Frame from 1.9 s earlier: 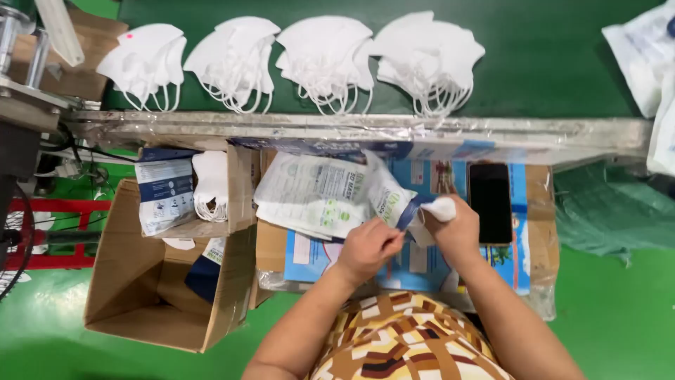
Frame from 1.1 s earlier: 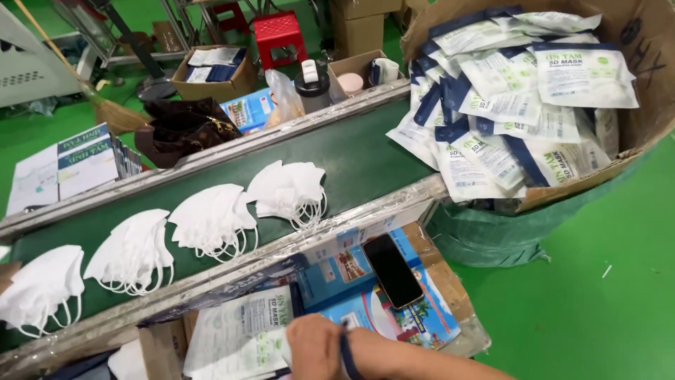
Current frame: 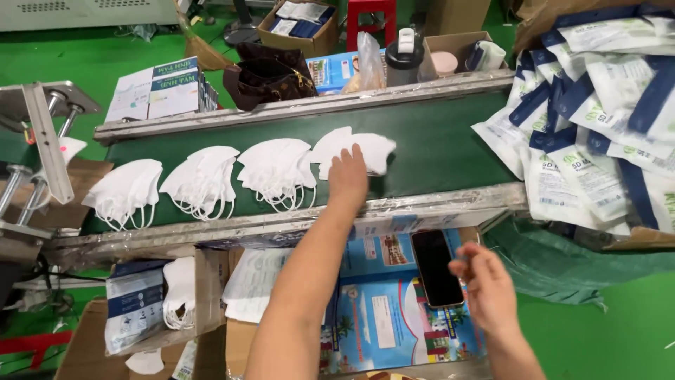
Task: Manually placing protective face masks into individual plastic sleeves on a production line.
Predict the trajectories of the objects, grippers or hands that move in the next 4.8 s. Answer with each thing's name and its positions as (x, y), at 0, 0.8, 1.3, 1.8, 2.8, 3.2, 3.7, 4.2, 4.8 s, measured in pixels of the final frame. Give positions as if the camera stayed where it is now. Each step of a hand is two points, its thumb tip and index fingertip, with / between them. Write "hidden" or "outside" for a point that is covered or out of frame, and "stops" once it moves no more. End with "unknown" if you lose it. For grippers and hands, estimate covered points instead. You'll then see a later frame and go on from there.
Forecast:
white and navy plastic mask sleeve: hidden hidden (466, 186) (466, 186) (466, 186) (466, 186) (466, 186) (466, 186) (469, 143)
stack of white face masks: (353, 153) (369, 293) (374, 299) (405, 332) (384, 290) (375, 298) hidden hidden hidden
white and navy plastic mask sleeve: (258, 283) (258, 283) (258, 283) (258, 283) (299, 286) (331, 327) (338, 313) (398, 272) outside
left hand: (367, 173)/(353, 147) (369, 326)/(355, 266) (365, 316)/(368, 271) (339, 298)/(339, 273) (360, 305)/(354, 306) (345, 289)/(344, 290) (349, 293)/(347, 292) (342, 281)/(339, 269) (361, 289)/(353, 272)
right hand: (479, 258)/(470, 247) (376, 322)/(381, 273) (386, 319)/(374, 297) (402, 322)/(398, 313) (375, 300)/(377, 294) (376, 325)/(370, 311) (375, 315)/(375, 301) (449, 271)/(440, 267) (508, 148)/(505, 148)

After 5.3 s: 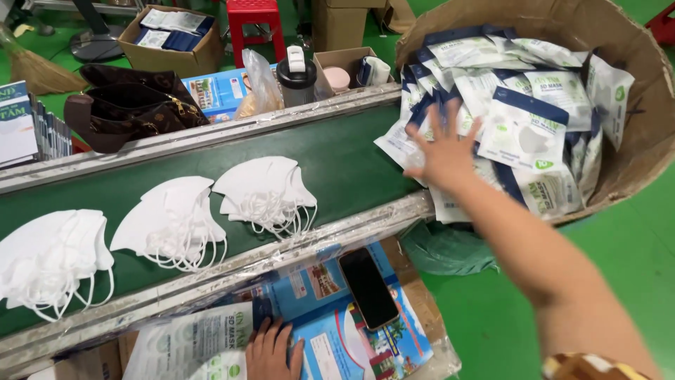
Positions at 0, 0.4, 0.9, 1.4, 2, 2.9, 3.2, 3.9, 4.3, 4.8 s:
stack of white face masks: (265, 191) (265, 191) (265, 191) (265, 191) (265, 191) (265, 191) (265, 191) (265, 191) (359, 158) (342, 192)
green woven sack of mask packets: (522, 132) (522, 132) (551, 142) (556, 118) (499, 109) (506, 115) (505, 117) (524, 114) (570, 123) (445, 279)
left hand: (299, 342)/(288, 325) (322, 319)/(317, 301) (512, 218)/(537, 198) (491, 168)/(498, 168) (492, 142)/(503, 136) (484, 153)/(498, 147) (504, 164)/(518, 163) (474, 160)/(477, 153) (365, 184)/(356, 156) (339, 210)/(331, 194)
right hand: (410, 170)/(423, 120) (490, 157)/(482, 127) (527, 153)/(521, 124) (515, 179)/(500, 157) (504, 223)/(491, 212) (483, 163)/(491, 138) (458, 173)/(461, 157) (504, 181)/(501, 181) (496, 222)/(502, 215) (432, 315)/(425, 296)

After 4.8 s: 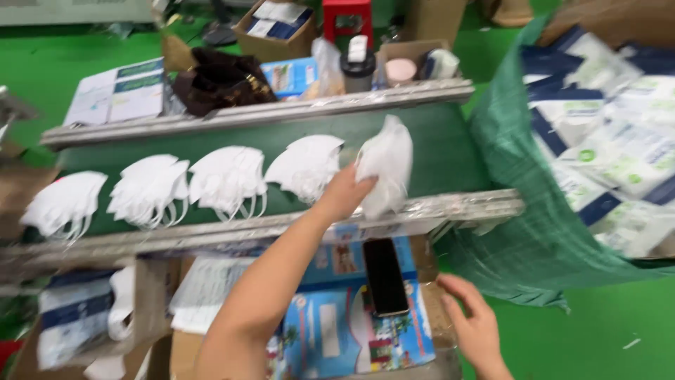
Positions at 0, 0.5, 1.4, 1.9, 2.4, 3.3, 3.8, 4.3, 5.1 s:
stack of white face masks: (385, 166) (335, 298) (375, 278) (323, 300) (333, 299) (349, 296) hidden hidden hidden
white and navy plastic mask sleeve: (211, 290) (211, 290) (211, 290) (192, 318) (179, 349) (225, 356) (283, 324) (322, 310) hidden
stack of white face masks: (306, 166) (306, 166) (306, 166) (306, 166) (306, 166) (306, 166) (306, 166) (306, 166) (393, 163)
left hand: (376, 180)/(373, 166) (297, 324)/(276, 269) (310, 297)/(303, 288) (317, 297)/(314, 294) (317, 306)/(311, 287) (299, 291)/(298, 292) (310, 284)/(308, 283) (339, 279)/(336, 269) (372, 181)/(375, 166)
right hand: (446, 299)/(444, 280) (346, 310)/(345, 293) (370, 285)/(373, 278) (314, 311)/(308, 299) unknown

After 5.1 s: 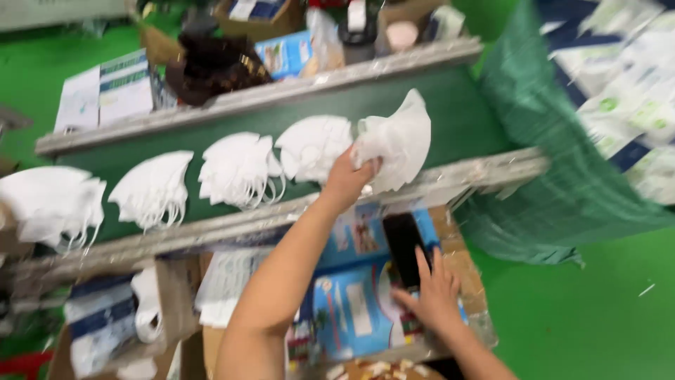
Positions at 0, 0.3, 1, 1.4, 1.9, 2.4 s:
stack of white face masks: (394, 142) (289, 263) (346, 281) (348, 291) (506, 310) (349, 314)
white and navy plastic mask sleeve: (230, 283) (230, 283) (230, 283) (230, 283) (230, 283) (243, 303)
black smartphone: (405, 249) (384, 264) (378, 245) stops
left hand: (374, 165)/(375, 147) (276, 277)/(277, 258) (283, 314)/(264, 268) (333, 308)/(327, 268) (306, 300)/(298, 280) (307, 289)/(301, 291)
right hand: (396, 291)/(419, 247) (403, 294)/(396, 252) (358, 293)/(361, 268) (349, 319)/(343, 280) (391, 289)/(385, 280) (351, 320)/(348, 307)

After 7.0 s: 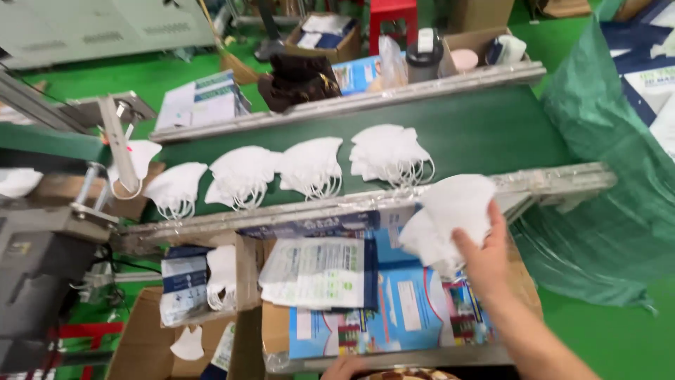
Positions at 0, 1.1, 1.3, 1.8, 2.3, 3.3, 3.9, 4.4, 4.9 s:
stack of white face masks: (449, 222) (397, 312) (397, 308) (392, 305) (393, 303) (405, 295) (410, 288) (390, 298) (533, 339)
left hand: (383, 379)/(374, 346) (375, 333)/(356, 300) (372, 331)/(354, 299) (369, 332)/(352, 303) (368, 333)/(354, 305) (400, 313)/(386, 260) (396, 298)/(403, 263) (379, 292)/(388, 265) (365, 282)/(360, 264)
right hand: (456, 232)/(489, 201) (408, 308)/(407, 295) (406, 307)/(405, 293) (401, 307)/(400, 291) (402, 308)/(402, 290) (411, 311)/(420, 276) (403, 307)/(410, 274) (402, 306)/(401, 275) (439, 286)/(438, 281)

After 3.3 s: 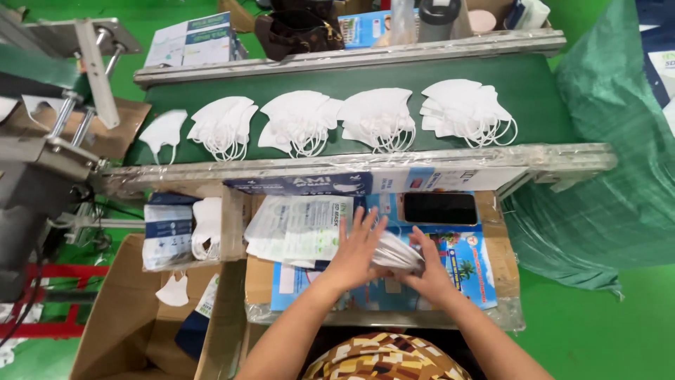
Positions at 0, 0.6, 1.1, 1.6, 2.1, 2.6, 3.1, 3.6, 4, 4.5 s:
stack of white face masks: (397, 252) (403, 246) (382, 255) (518, 302) (393, 250) (406, 235) hidden hidden hidden hidden
white and navy plastic mask sleeve: (316, 229) (316, 229) (316, 229) (316, 229) (321, 226) (354, 223) (388, 273) (397, 264) hidden hidden
stack of white face masks: (465, 110) (465, 110) (465, 110) (465, 110) (465, 110) (465, 110) (465, 110) (465, 110) (465, 110) (474, 98)
left hand: (390, 269)/(381, 218) (388, 255)/(398, 222) (371, 248)/(382, 223) (359, 238)/(354, 220) (363, 231)/(356, 228) (389, 241)/(384, 240) (392, 232)/(390, 231) (404, 241)/(402, 235) (417, 167)/(413, 141) (457, 122)/(457, 111)
right hand: (401, 268)/(414, 235) (393, 263)/(404, 233) (393, 263)/(395, 233) (432, 246)/(431, 241) (404, 260)/(400, 246) (398, 253)/(397, 248) (401, 276)/(396, 267) (412, 249)/(411, 244) (578, 199)/(560, 199) (427, 252)/(421, 246)

